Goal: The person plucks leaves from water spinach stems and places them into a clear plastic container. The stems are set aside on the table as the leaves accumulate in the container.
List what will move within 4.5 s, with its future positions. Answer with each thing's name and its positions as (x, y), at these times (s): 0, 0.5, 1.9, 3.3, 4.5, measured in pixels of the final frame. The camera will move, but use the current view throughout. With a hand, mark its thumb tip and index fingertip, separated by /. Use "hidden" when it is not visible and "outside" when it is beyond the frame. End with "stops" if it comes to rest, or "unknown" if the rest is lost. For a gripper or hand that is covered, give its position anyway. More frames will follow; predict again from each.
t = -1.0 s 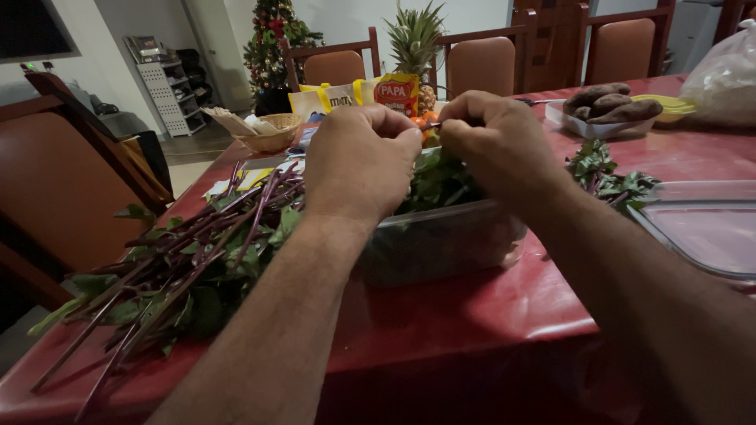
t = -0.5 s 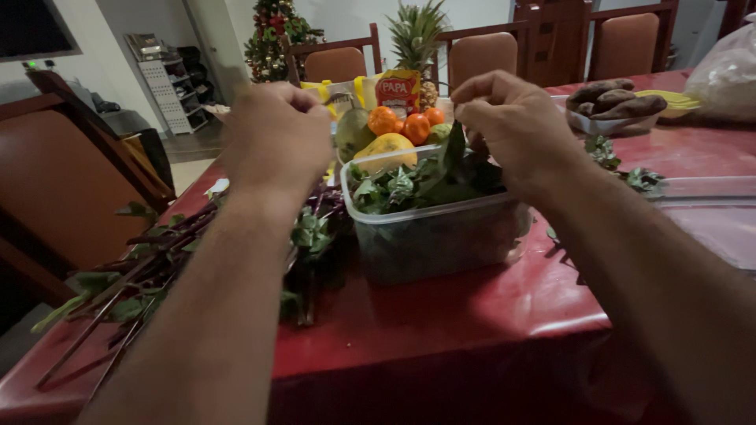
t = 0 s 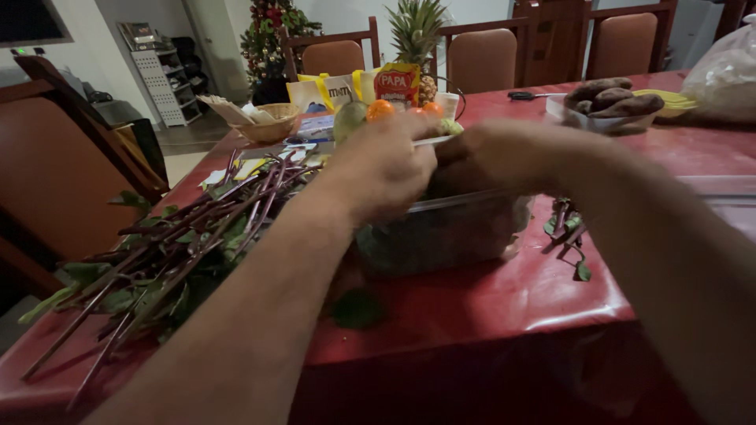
plucked green spinach leaf: (452, 162) (449, 175) (476, 168) stops
left hand: (426, 153)/(436, 135) (403, 209)/(403, 188) (458, 166)/(449, 176) (463, 128)/(462, 146) (455, 122)/(457, 134)
right hand: (450, 174)/(423, 166) (462, 202)/(430, 166) (489, 139)/(487, 127) (584, 210)/(592, 218) (612, 231)/(610, 228)

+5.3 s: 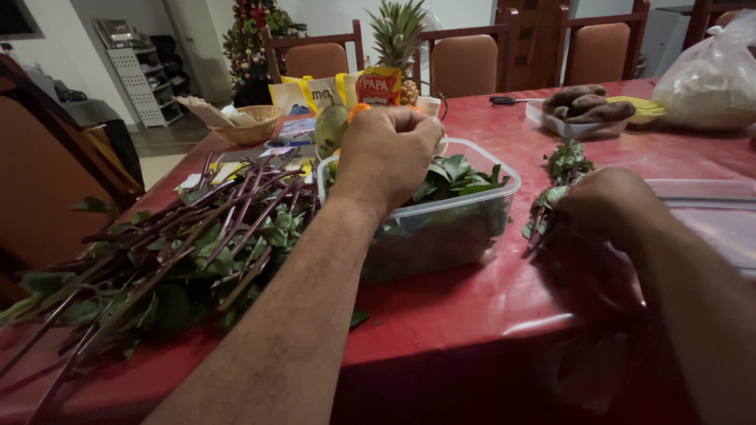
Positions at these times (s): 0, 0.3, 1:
right hand: (569, 211)/(580, 220) (572, 183)/(585, 199) (568, 184)/(580, 191)

